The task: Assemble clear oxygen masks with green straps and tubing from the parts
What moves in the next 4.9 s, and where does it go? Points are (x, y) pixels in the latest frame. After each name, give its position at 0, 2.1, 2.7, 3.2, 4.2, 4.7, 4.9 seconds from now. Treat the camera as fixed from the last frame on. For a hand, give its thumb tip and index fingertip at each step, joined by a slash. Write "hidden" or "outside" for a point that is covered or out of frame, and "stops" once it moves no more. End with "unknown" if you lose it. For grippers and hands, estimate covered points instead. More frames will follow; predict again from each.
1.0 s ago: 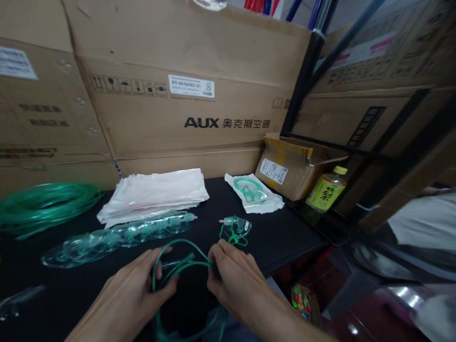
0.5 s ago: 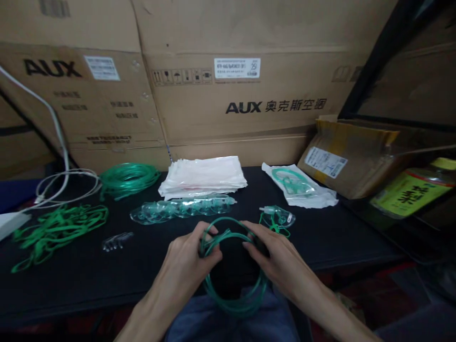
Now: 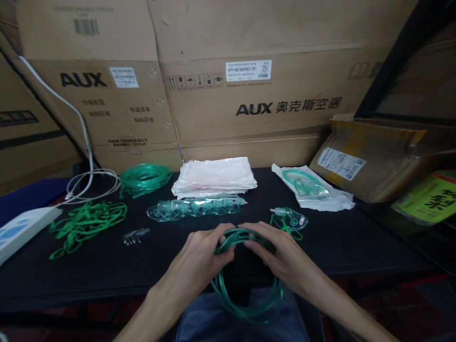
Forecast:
coiled green tubing: (247, 275) (144, 175) hidden hidden hidden hidden hidden
clear oxygen mask: (292, 219) (292, 219) (291, 218) (252, 229) (248, 236) (252, 242) (252, 242)
green elastic strap: (286, 228) (286, 228) (286, 228) (246, 242) (242, 240) (248, 254) (248, 257)
left hand: (228, 246)/(240, 232) (146, 166)/(128, 175) (206, 191)/(209, 194) (254, 246)/(241, 225) (245, 242)/(240, 251) (248, 275)/(239, 297) (244, 273)/(236, 298)
right hand: (246, 242)/(235, 229) (260, 237)/(250, 247) (283, 221)/(279, 208) (255, 235)/(262, 215) (258, 246)/(250, 239) (259, 239)/(254, 242) (260, 238)/(257, 241)

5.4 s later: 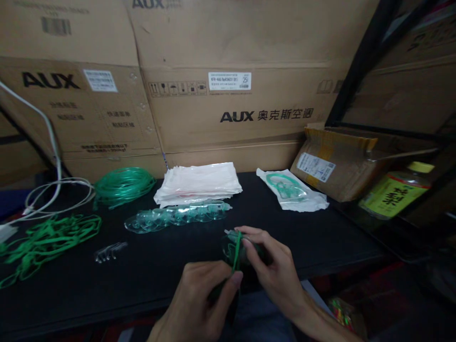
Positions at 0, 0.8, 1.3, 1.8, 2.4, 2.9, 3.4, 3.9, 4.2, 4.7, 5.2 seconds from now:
clear oxygen mask: (236, 246) (239, 241) (255, 237) (248, 249) (250, 240) (255, 234) (248, 241) (247, 241) (243, 237) (224, 257) (223, 257)
green elastic strap: (235, 258) (227, 259) (235, 272) (236, 269) (233, 266) (235, 299) (42, 224) hidden hidden hidden hidden
left hand: (235, 277)/(231, 299) (231, 254)/(226, 259) (229, 262)/(213, 293) (233, 258)/(231, 280) (231, 259)/(232, 278) (232, 296)/(227, 309) (56, 212)/(67, 222) unknown
right hand: (245, 242)/(240, 245) (243, 244)/(248, 233) (245, 238)/(245, 232) (241, 249)/(245, 240) (239, 249)/(247, 233) (243, 239)/(252, 226) (238, 246)/(241, 232) (238, 249)/(236, 227) (238, 249)/(235, 218) (230, 284)/(228, 244) (227, 264)/(227, 240)

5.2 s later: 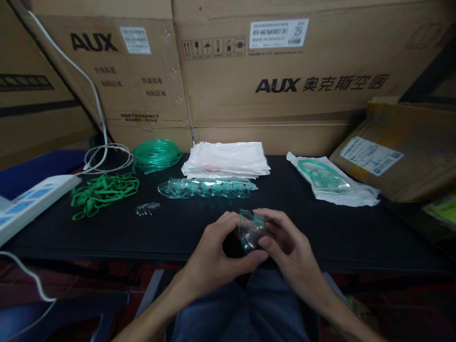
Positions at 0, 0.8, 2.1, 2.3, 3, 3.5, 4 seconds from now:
clear oxygen mask: (251, 231) (256, 231) (259, 233) (259, 233) (260, 235) (262, 238) (265, 236)
metal nose clip: hidden (246, 230) (254, 222) (254, 223) (256, 226) (253, 228) (249, 228)
left hand: (265, 255)/(259, 237) (248, 233)/(259, 230) (253, 232)/(255, 233) (254, 232)/(255, 233) (254, 236)/(257, 235) (249, 232)/(251, 219) (248, 237)/(254, 218)
right hand: (255, 238)/(256, 216) (257, 233)/(254, 219) (258, 232)/(251, 219) (260, 231)/(251, 218) (261, 229)/(250, 221) (257, 230)/(246, 221) (257, 249)/(251, 223)

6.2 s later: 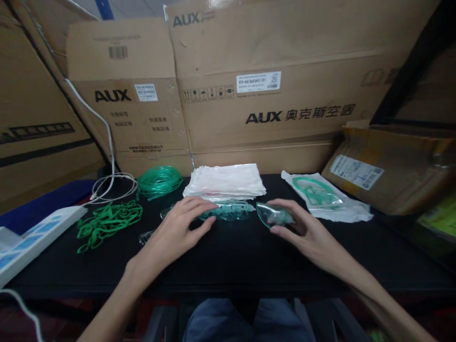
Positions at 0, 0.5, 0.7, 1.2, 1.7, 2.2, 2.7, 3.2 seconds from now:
clear oxygen mask: (274, 216) (249, 209) (245, 210) (245, 208) (251, 210) hidden hidden hidden
white and clear packaging pouch: (324, 197) (324, 197) (324, 197) (324, 197) (324, 197) (325, 197) (320, 183) (315, 167)
coiled green tubing: (314, 190) (314, 190) (314, 190) (314, 190) (314, 190) (314, 190) (314, 178) (313, 157)
clear oxygen mask: (326, 199) (326, 199) (326, 199) (326, 199) (326, 199) (326, 199) (334, 194) (324, 185)
left hand: (214, 219)/(219, 209) (235, 213)/(237, 203) (235, 213)/(236, 203) (236, 211)/(236, 203) (233, 205)/(234, 201) (316, 202)/(311, 216) (327, 187)/(330, 193) (314, 200)/(300, 177)
right hand: (268, 227)/(264, 207) (250, 219)/(243, 202) (248, 220)/(239, 202) (250, 218)/(240, 200) (286, 211)/(277, 207) (368, 229)/(356, 208) (350, 210)/(342, 199) (335, 197)/(333, 191)

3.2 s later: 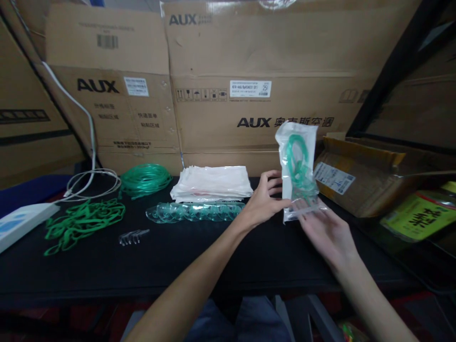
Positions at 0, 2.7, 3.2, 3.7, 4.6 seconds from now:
white and clear packaging pouch: (298, 171) (218, 178) (219, 180) (213, 181) (213, 181)
coiled green tubing: (297, 161) hidden hidden (235, 260) (226, 252)
clear oxygen mask: (305, 188) hidden hidden (279, 253) (260, 258)
green elastic strap: hidden hidden hidden (283, 273) (263, 284)
left hand: (296, 201)/(285, 180) (229, 169)/(220, 162) (242, 171)/(228, 162) (255, 247)/(245, 247) (253, 270)/(248, 266)

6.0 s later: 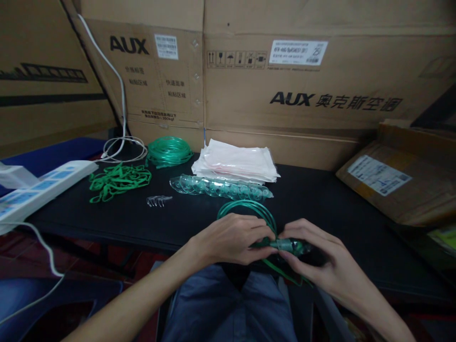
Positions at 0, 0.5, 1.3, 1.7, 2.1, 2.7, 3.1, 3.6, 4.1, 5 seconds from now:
coiled green tubing: (248, 226) (247, 227) (244, 232) (244, 232) (241, 224) (247, 227) (246, 238) (245, 233) (207, 119) (181, 139)
clear oxygen mask: (294, 247) (293, 248) (298, 249) (297, 255) (372, 247) (338, 233) (338, 233) (339, 233) (337, 234) (324, 237)
green elastic strap: (288, 274) (288, 275) (286, 275) (278, 265) (322, 258) (299, 230) (297, 230) (298, 230) (297, 232) (288, 249)
left hand: (276, 253)/(270, 243) (275, 249)/(271, 246) (266, 243)/(265, 257) (261, 246)/(262, 261) (273, 252)/(269, 246) (225, 211)/(217, 213) (222, 218)/(222, 216) (224, 208)/(231, 200) (180, 102)/(187, 94) (242, 192)/(239, 190)
right hand: (281, 250)/(278, 245) (282, 250)/(275, 246) (279, 248)/(280, 250) (293, 269)/(282, 256) (362, 241)/(352, 231) (327, 225)/(319, 220) (326, 225)/(318, 220) (328, 228)/(317, 222) (328, 228)/(315, 222) (325, 230)/(306, 221)

